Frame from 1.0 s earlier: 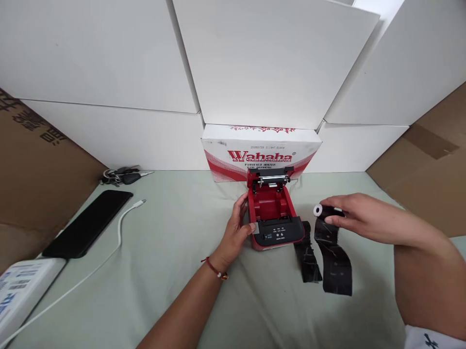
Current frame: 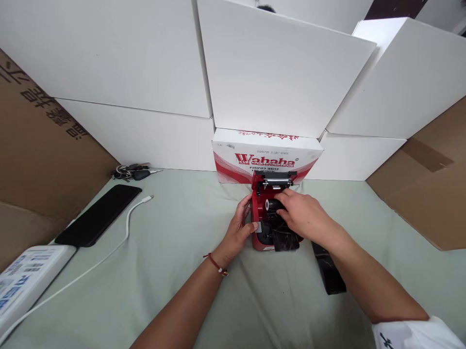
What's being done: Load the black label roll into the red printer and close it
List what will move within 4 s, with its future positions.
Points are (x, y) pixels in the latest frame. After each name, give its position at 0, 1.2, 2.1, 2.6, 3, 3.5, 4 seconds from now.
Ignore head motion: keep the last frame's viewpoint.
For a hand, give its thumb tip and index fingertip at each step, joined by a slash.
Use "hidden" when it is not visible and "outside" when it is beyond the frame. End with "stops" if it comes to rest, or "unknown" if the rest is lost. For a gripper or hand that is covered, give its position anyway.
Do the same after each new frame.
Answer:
black label roll with crinkled tail: (276, 207) (275, 208) hidden hidden (270, 208) (273, 208) (310, 214)
left hand: (257, 223)/(254, 195) (254, 193)/(249, 174) (256, 215)/(263, 207) (264, 227)/(247, 184) (261, 225)/(249, 186) (260, 223)/(255, 189) (260, 221)/(255, 188)
right hand: (281, 209)/(275, 203) (291, 255)/(277, 239) (291, 254)/(278, 240) (290, 252)/(278, 240) (292, 252)/(280, 241) (274, 210)/(271, 204) (312, 214)/(309, 213)

